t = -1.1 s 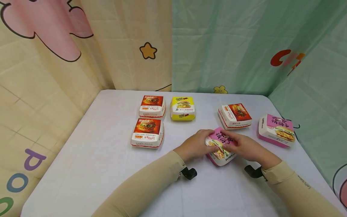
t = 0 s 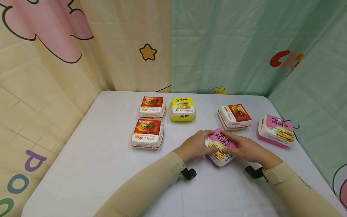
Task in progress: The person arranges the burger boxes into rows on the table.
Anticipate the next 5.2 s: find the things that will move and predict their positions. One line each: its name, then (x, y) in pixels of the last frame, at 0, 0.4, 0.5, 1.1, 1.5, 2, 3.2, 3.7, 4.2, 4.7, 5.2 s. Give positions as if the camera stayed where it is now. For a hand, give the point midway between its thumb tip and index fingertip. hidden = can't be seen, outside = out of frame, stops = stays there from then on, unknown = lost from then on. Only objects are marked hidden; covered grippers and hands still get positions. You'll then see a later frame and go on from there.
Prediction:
pink burger box: (221, 147) (221, 147) (221, 147) (221, 147) (220, 147) (216, 146) (198, 141) (192, 140) (190, 139) stops
left hand: (216, 141) (216, 142) (216, 142) (216, 141) (215, 141) (210, 141) (190, 137) (184, 137) (182, 137) stops
right hand: (220, 141) (221, 141) (220, 141) (220, 141) (220, 141) (215, 141) (203, 138) (196, 140) (193, 140) stops

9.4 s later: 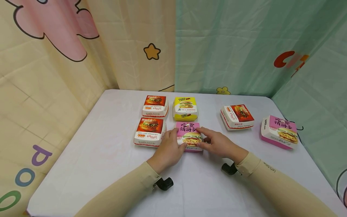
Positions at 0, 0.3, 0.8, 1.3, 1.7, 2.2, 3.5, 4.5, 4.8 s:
left hand: (181, 136) (181, 136) (181, 136) (181, 136) (182, 137) (183, 137) (196, 133) (221, 129) (229, 129)
right hand: (195, 137) (195, 137) (195, 137) (196, 137) (196, 137) (196, 137) (216, 119) (239, 111) (242, 112)

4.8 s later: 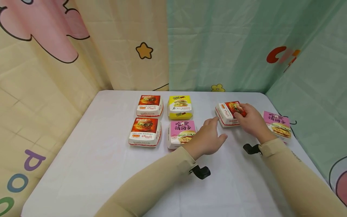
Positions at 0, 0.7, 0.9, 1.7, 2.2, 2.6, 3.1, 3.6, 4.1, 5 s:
red and white burger box: (231, 114) (231, 114) (231, 114) (227, 116) (224, 114) (222, 113) (218, 111) (216, 110) (214, 108) (211, 107)
left hand: (223, 126) (226, 113) (223, 108) (219, 111) (215, 114) (213, 113) (208, 110) (206, 109) (204, 108) (204, 110)
right hand: (237, 109) (237, 109) (237, 110) (231, 113) (227, 111) (228, 110) (226, 111) (221, 112) (220, 111) (219, 108)

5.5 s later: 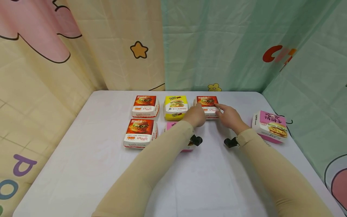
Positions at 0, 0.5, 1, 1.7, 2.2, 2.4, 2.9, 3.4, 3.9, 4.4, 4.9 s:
left hand: (201, 111) (200, 110) (199, 109) (197, 110) (197, 111) (197, 112) (194, 114) (201, 112) (216, 108) (229, 115) (238, 123)
right hand: (215, 107) (215, 108) (214, 108) (215, 107) (214, 106) (209, 110) (204, 117) (216, 116) (242, 113) (273, 113) (278, 117)

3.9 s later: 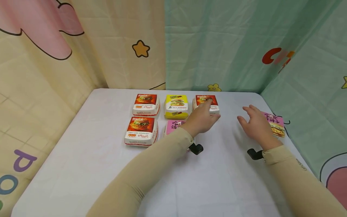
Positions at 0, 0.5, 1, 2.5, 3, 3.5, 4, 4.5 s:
pink burger box: (268, 127) (268, 127) (267, 127) (258, 129) (256, 129) (252, 128) (245, 129) (238, 131)
left hand: (216, 108) (229, 114) (238, 122) (246, 132) (246, 129) (242, 129) (232, 130) (226, 131)
right hand: (241, 113) (271, 114) (276, 117) (266, 126) (266, 125) (261, 123) (253, 122) (244, 124)

